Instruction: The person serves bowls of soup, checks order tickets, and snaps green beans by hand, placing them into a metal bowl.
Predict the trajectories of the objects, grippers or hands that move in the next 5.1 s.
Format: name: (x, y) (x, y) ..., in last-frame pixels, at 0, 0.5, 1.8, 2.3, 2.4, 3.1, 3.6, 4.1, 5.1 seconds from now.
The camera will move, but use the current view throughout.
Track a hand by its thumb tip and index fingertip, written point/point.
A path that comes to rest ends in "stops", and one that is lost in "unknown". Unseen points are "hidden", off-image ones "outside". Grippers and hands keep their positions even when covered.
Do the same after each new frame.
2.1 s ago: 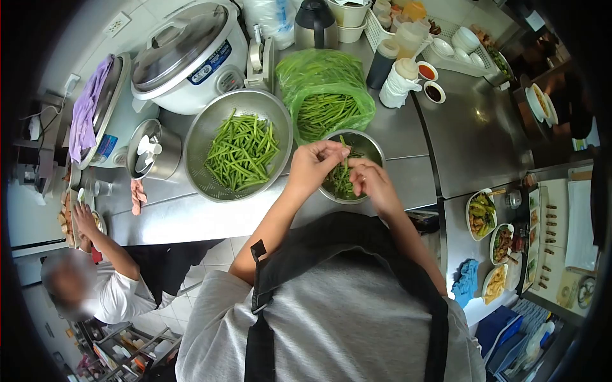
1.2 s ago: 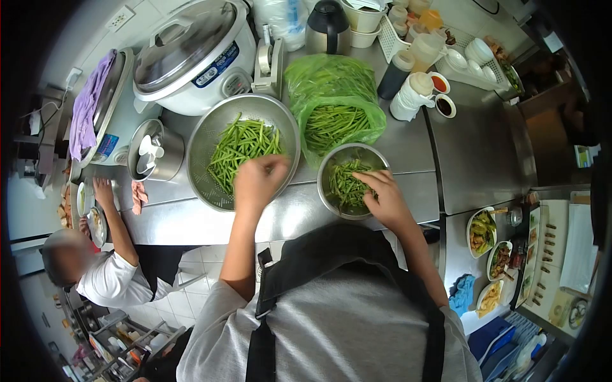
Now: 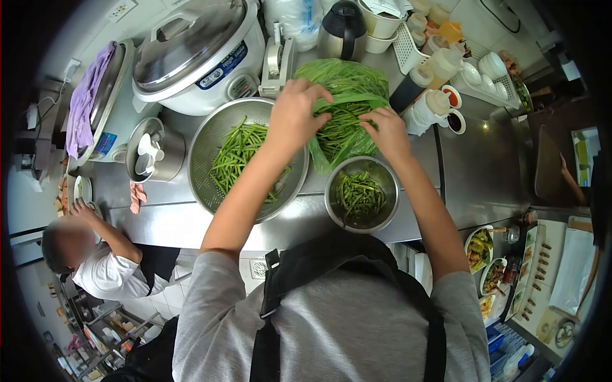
green bean: hidden (374, 174) (383, 189) (385, 194) (380, 195) (378, 192) (384, 197) (387, 189) (386, 148)
left hand: (326, 115)/(328, 100) (363, 176)/(366, 167) (363, 198)/(361, 183) (379, 206)/(381, 187) (379, 202)/(379, 186) (361, 193)/(362, 184) (370, 194)/(371, 186) (368, 197)/(374, 188) (375, 163)/(371, 155)
right hand: (364, 125)/(364, 118) (380, 183)/(386, 182) (403, 184)/(402, 189) (399, 188)/(398, 196) (401, 188)/(399, 197) (395, 193)/(392, 193) (401, 192)/(397, 195) (403, 193)/(400, 182) (410, 140)/(408, 147)

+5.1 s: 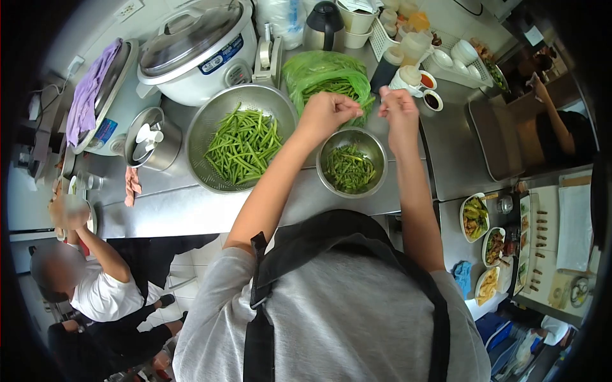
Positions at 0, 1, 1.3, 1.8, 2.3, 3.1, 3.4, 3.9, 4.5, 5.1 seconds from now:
green bean: (366, 103) (301, 123) hidden hidden hidden hidden hidden hidden hidden hidden
green bean: hidden hidden hidden hidden (344, 130) (341, 138) (295, 134) hidden hidden hidden
left hand: (359, 117)/(354, 113) (309, 123)/(300, 126) (275, 111)/(274, 91) (334, 91)/(334, 87) (335, 133)/(339, 124) (341, 136)/(338, 133) (299, 137)/(291, 128) (330, 111)/(326, 105) (312, 110)/(313, 107) (331, 144)/(334, 134)
right hand: (385, 92)/(385, 100) (362, 132)/(354, 137) (362, 150)/(362, 152) (367, 137)/(366, 125) (353, 137)/(352, 149) (354, 148)/(343, 160) (371, 142)/(362, 144) (349, 148)/(356, 154) (357, 131)/(356, 120) (351, 145)/(348, 144)

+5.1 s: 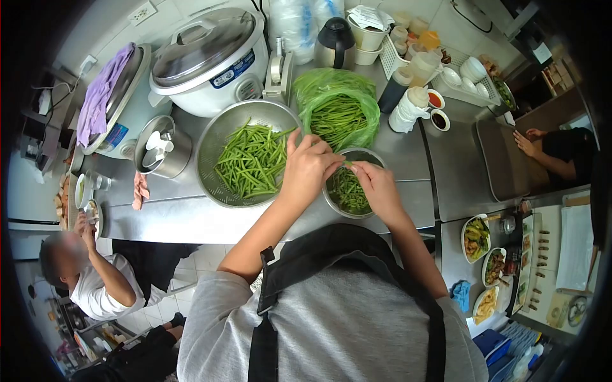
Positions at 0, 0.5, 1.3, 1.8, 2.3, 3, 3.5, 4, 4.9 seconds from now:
green bean: (347, 164) (354, 177) (341, 160) (349, 165) hidden hidden hidden hidden hidden
green bean: hidden hidden hidden hidden hidden hidden hidden (356, 134) (349, 152)
left hand: (336, 167)/(340, 158) (346, 185)/(349, 178) (341, 160)/(343, 156) (340, 172)/(333, 168) (320, 132)/(324, 119) (317, 121)/(318, 119) (328, 125)/(329, 120) (345, 133)/(349, 125) (351, 179)/(354, 171)
right hand: (356, 168)/(354, 167) (364, 170)/(362, 186) (360, 174)/(354, 186) (366, 158)/(358, 170) (341, 126)/(338, 123) (346, 127)/(346, 125) (365, 166)/(363, 151) (364, 143)/(366, 142) (372, 179)/(358, 188)

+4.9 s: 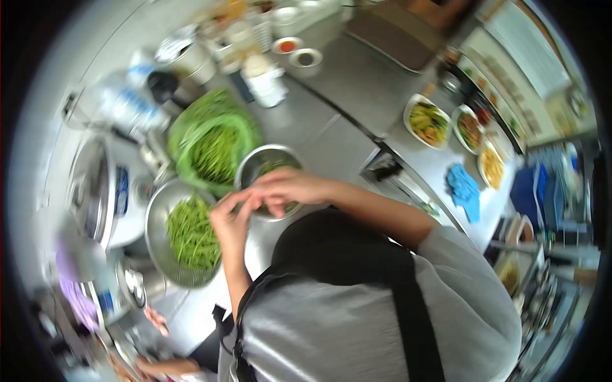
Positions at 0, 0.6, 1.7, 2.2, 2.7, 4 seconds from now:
green bean: (230, 179) (233, 195) hidden hidden hidden hidden
green bean: hidden hidden hidden hidden (205, 184) (241, 194)
left hand: (253, 196)/(248, 188) (222, 189)/(221, 186) (216, 204)/(215, 192) (202, 175)/(201, 170) (184, 176)/(182, 166) (228, 190)/(232, 182)
right hand: (258, 188)/(258, 204) (246, 204)/(250, 216) (251, 175)/(251, 181) (266, 200)/(266, 193) (234, 177)/(226, 162) (250, 166)/(249, 180)

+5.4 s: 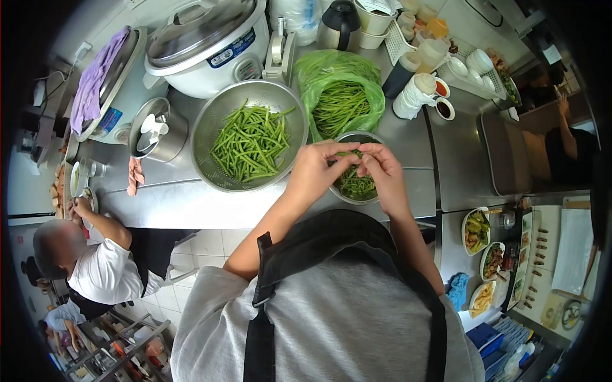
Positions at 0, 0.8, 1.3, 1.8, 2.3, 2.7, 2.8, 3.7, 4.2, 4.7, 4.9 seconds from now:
green bean: hidden hidden hidden hidden hidden (343, 148) (340, 150) (358, 160) (351, 152) (339, 146) (343, 150)
left hand: (353, 160)/(356, 147) (348, 157)/(349, 146) (292, 122)/(291, 113) (344, 104)/(344, 99) (335, 109)/(331, 106) (332, 144)/(333, 138) (328, 145)/(328, 139) (348, 158)/(349, 152) (335, 152)/(338, 144) (341, 149)/(341, 144) (342, 142)/(343, 138)
right hand: (365, 157)/(359, 149) (364, 156)/(362, 155) (366, 156)/(361, 152) (367, 158)/(369, 160) (373, 142)/(375, 127) (356, 158)/(360, 157) (352, 164)/(356, 165) (375, 150)/(370, 159) (362, 162)/(362, 166) (381, 149)/(370, 157) (349, 166)/(340, 177)

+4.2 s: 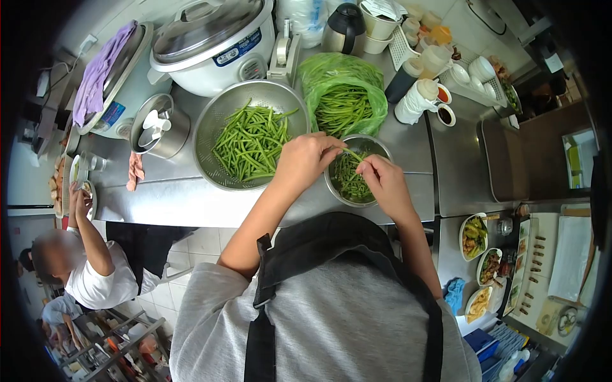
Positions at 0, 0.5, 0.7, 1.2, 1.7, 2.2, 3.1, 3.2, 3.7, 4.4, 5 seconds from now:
green bean: (353, 155) (342, 149) (346, 153) hidden hidden hidden hidden hidden hidden hidden hidden
green bean: hidden hidden hidden hidden hidden (343, 119) (359, 143) (359, 145) (361, 152) (356, 149) (286, 131)
left hand: (338, 154)/(341, 146) (343, 151)/(344, 146) (345, 145)/(345, 141) (356, 145)/(353, 149) (350, 111)/(346, 104) (344, 127)/(350, 117) (365, 152)/(364, 144) (363, 152)/(362, 143) (353, 155)/(364, 147) (360, 144)/(355, 143) (304, 127)/(302, 129)
right hand: (364, 164)/(364, 168) (383, 152)/(371, 160) (350, 168)/(342, 178) (369, 151)/(360, 159) (369, 166)/(373, 171) (367, 139)/(373, 117) (375, 150)/(370, 145) (376, 152)/(371, 144) (367, 159)/(365, 163) (359, 163)/(354, 167) (373, 151)/(364, 153)

